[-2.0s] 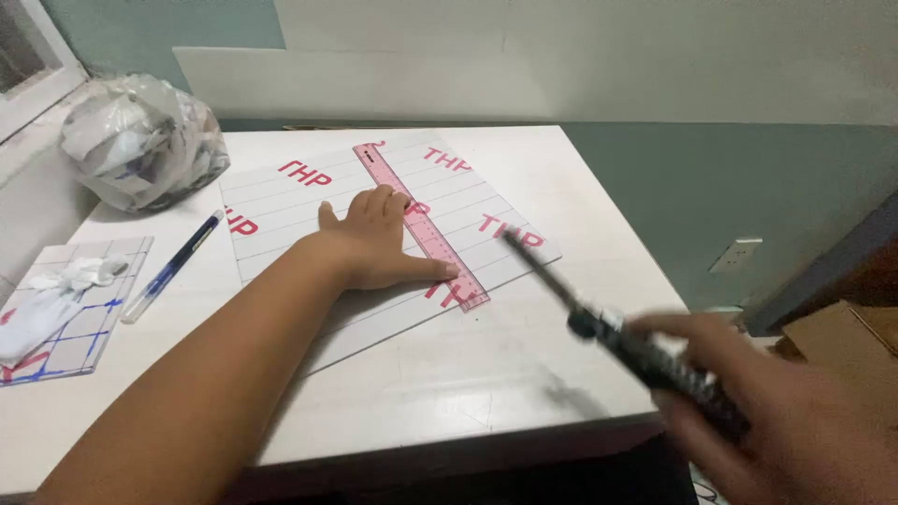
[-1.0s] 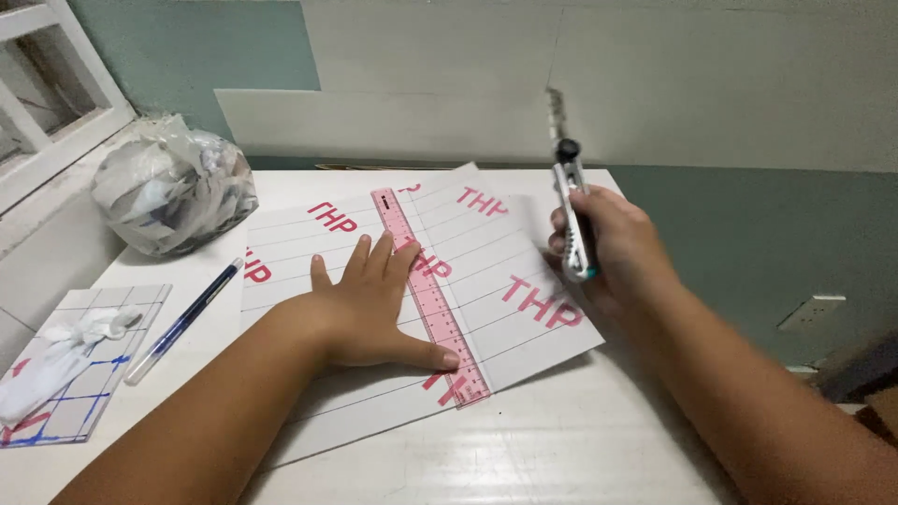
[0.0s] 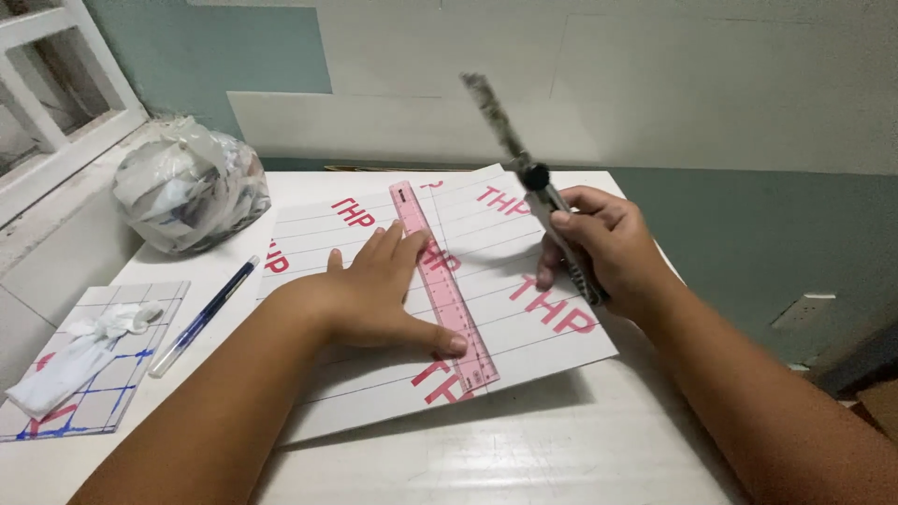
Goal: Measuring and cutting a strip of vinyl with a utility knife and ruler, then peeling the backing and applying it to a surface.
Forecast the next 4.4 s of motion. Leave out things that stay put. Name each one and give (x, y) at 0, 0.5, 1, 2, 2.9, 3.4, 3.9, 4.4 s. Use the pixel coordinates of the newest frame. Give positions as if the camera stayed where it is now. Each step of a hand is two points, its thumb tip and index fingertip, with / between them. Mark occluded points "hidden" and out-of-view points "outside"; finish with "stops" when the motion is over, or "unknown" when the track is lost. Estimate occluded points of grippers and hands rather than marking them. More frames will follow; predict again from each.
utility knife: (544, 199) (617, 159) (595, 176) (602, 171) (619, 167) (571, 215) stops
pink ruler: (441, 283) (454, 239) (469, 225) (470, 227) (391, 246) stops
white THP vinyl sheet: (411, 303) (420, 275) (435, 269) (438, 262) (440, 274) (444, 279) stops
left hand: (467, 349)/(419, 238) (473, 299)/(440, 180) (479, 278)/(456, 146) (484, 288)/(460, 155) (432, 286)/(382, 223) (436, 288)/(379, 227) stops
right hand: (550, 219)/(534, 212) (624, 176)/(595, 184) (607, 187)/(572, 198) (613, 179)/(584, 192) (625, 182)/(606, 188) (588, 233)/(575, 239) (585, 231)/(578, 241) (581, 234)/(578, 248)

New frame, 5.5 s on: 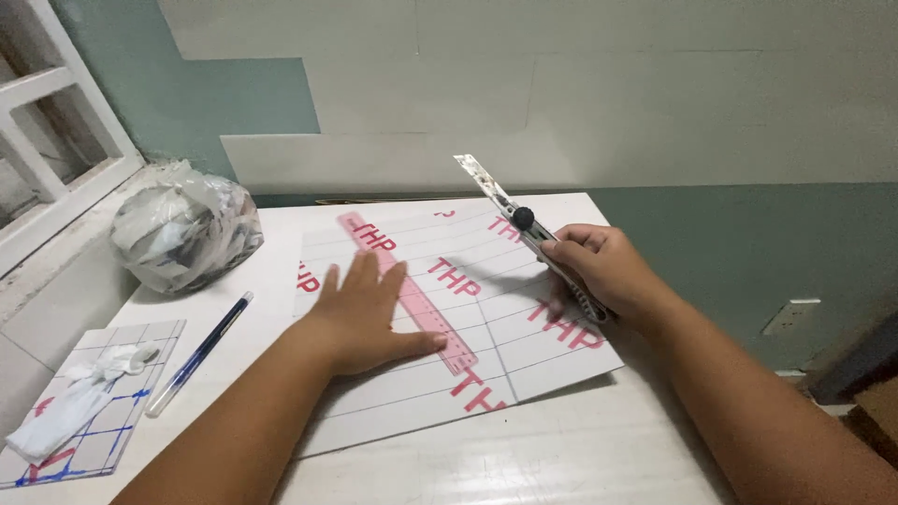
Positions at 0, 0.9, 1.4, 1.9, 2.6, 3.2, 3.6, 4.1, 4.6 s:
utility knife: (535, 236) (528, 239) (508, 258) (494, 295) (489, 284) (501, 273) (497, 286) (486, 298) (470, 299)
pink ruler: (408, 293) (425, 301) (426, 312) (426, 312) (421, 308) (414, 304) stops
white THP vinyl sheet: (428, 316) (426, 326) (418, 343) (406, 342) (390, 349) (398, 343) (396, 345) (390, 345) (384, 349)
left hand: (451, 338)/(401, 267) (465, 357)/(411, 276) (471, 371)/(409, 287) (474, 363)/(429, 284) (468, 352)/(422, 282) (451, 321)/(434, 263) (454, 319)/(441, 279) (450, 316)/(420, 265) (448, 313)/(418, 259)
right hand: (544, 252)/(536, 265) (526, 261)/(527, 279) (518, 295)/(520, 258) (516, 316)/(510, 281) (518, 302)/(507, 267) (522, 294)/(515, 262) (523, 303)/(512, 269) (514, 315)/(504, 282) (507, 318)/(493, 295)

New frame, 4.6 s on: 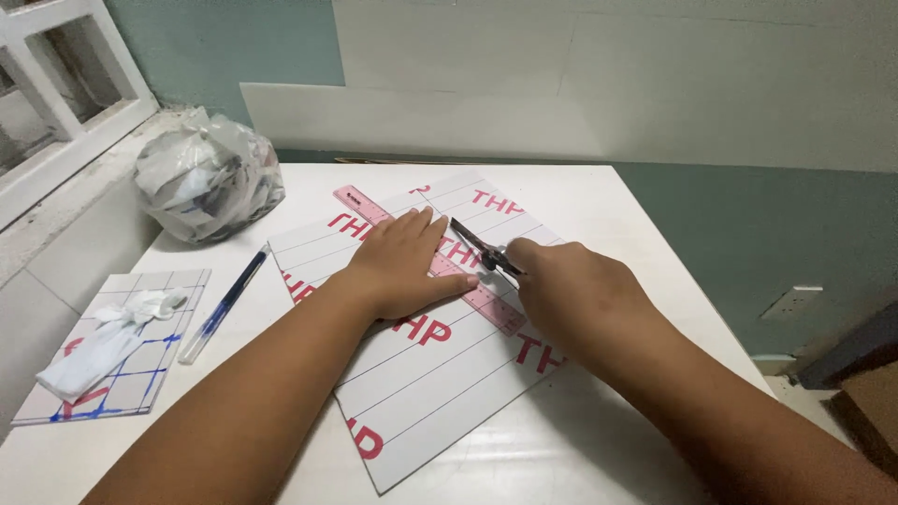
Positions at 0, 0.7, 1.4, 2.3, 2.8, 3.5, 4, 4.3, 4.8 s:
utility knife: (502, 262) (529, 285) (543, 298) (568, 317) (564, 239) (531, 214) (548, 211) (559, 208) (545, 192)
pink ruler: (435, 262) (433, 265) (434, 263) (435, 262) (432, 263) (428, 276) (427, 279) (425, 280) (418, 262)
white THP vinyl sheet: (421, 306) (418, 308) (418, 308) (418, 308) (418, 308) (408, 310) (411, 313) (398, 306) (398, 306)
narrow THP vinyl strip: hidden hidden hidden hidden (535, 255) (529, 255) (538, 257) (547, 251) (500, 192)
left hand: (478, 275)/(444, 222) (475, 275)/(456, 226) (473, 274)/(458, 227) (471, 277)/(463, 229) (467, 284)/(463, 227) (457, 302)/(454, 250) (453, 309)/(455, 258) (451, 311)/(456, 257) (497, 239)/(484, 210)
right hand: (541, 282)/(525, 259) (571, 314)/(544, 279) (587, 327)/(558, 295) (612, 347)/(592, 317) (597, 259)/(579, 230) (546, 235)/(542, 215) (562, 229)/(561, 215) (572, 225)/(573, 212) (553, 212)/(544, 196)

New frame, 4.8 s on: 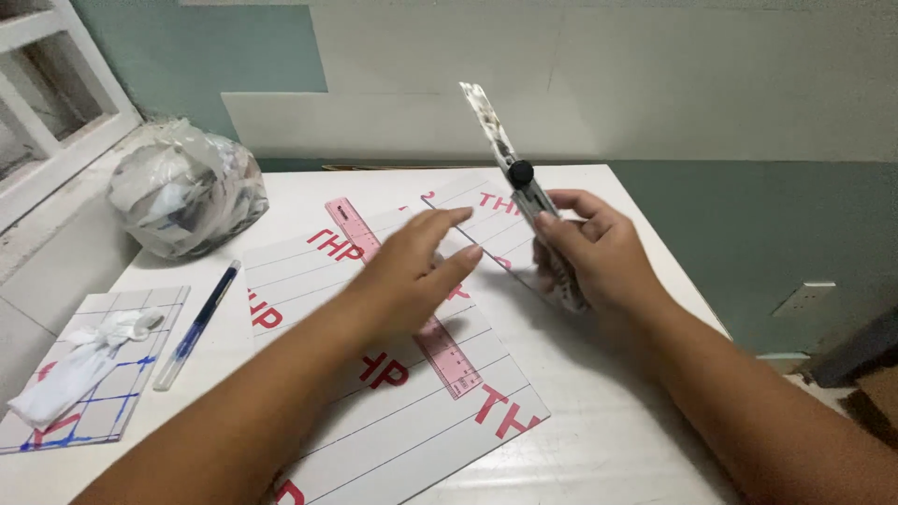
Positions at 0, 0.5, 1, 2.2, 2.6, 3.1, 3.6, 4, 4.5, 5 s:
utility knife: (532, 201) (485, 230) (496, 235) (501, 288) (514, 251) (514, 259) (504, 267) (508, 248) (500, 245) (493, 262)
left hand: (480, 252)/(470, 219) (487, 237)/(497, 228) (495, 242)/(490, 219) (501, 245)/(509, 271) (522, 267)/(508, 242) (509, 265)/(510, 247) (495, 251)/(517, 253) (512, 265)/(498, 235) (505, 258)/(495, 238) (492, 245)/(504, 249)
right hand: (539, 222)/(532, 204) (510, 235)/(513, 258) (513, 151)/(491, 235) (528, 207)/(539, 236) (540, 182)/(533, 239) (547, 202)/(523, 241) (523, 226)/(528, 214) (533, 189)/(490, 253) (525, 206)/(510, 233) (517, 218)/(516, 214)

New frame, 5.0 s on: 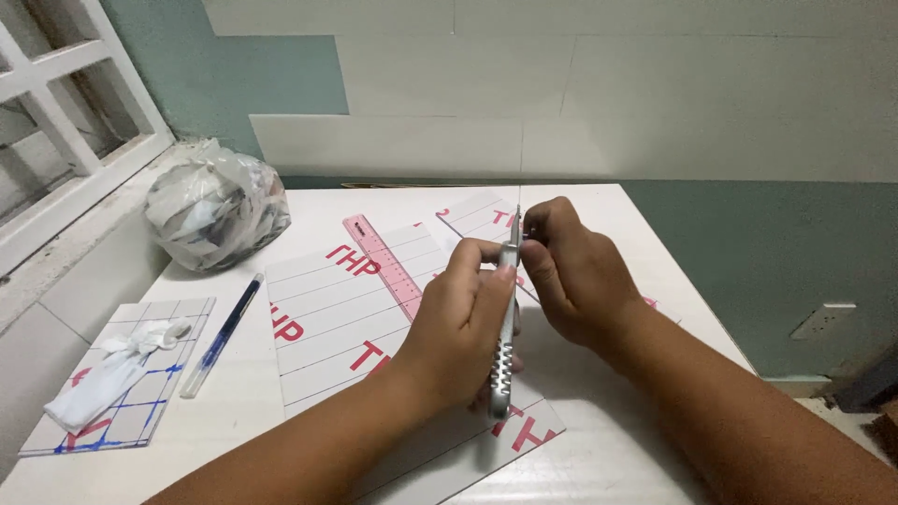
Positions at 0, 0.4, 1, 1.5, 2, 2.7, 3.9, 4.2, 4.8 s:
utility knife: (508, 281) (510, 267) (508, 267) (502, 282) (507, 270) (506, 265) (500, 252) stops
left hand: (508, 265)/(519, 268) (510, 268)/(507, 259) (507, 273)/(506, 263) (500, 262)/(517, 266) (501, 261)/(508, 262) (503, 263)/(512, 257) (496, 258)/(504, 248) stops
right hand: (532, 239)/(530, 234) (542, 217)/(509, 261) (547, 212)/(520, 253) (523, 242)/(535, 227) (533, 232)/(523, 243) (536, 255)/(537, 214) (538, 256)/(574, 186) (536, 220)/(524, 216) (520, 230)/(529, 224)

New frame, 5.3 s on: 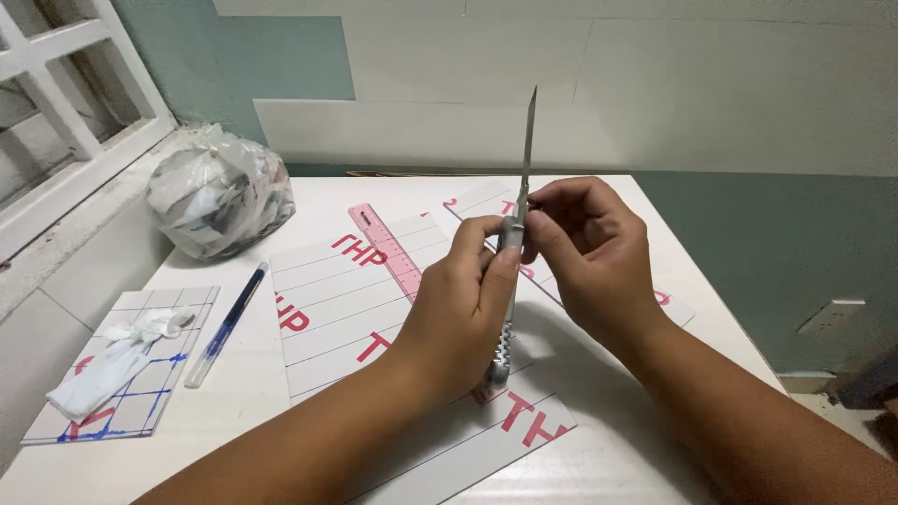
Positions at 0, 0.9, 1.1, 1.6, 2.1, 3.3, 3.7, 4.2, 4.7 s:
utility knife: (512, 243) (449, 244) (447, 243) (480, 249) (472, 244) (483, 247) (475, 248) stops
left hand: (511, 249)/(515, 238) (437, 192)/(443, 195) (422, 192)/(436, 194) (467, 219)/(454, 189) (458, 207)/(447, 186) (471, 216)/(454, 188) (462, 207)/(457, 198) (448, 211)/(446, 199) (456, 211)/(451, 201)
right hand: (530, 217)/(530, 200) (478, 282)/(462, 260) (483, 276)/(461, 257) (511, 242)/(506, 298) (501, 256)/(498, 294) (510, 251)/(497, 303) (497, 265)/(483, 233) (509, 259)/(492, 208) (500, 257)/(485, 212)

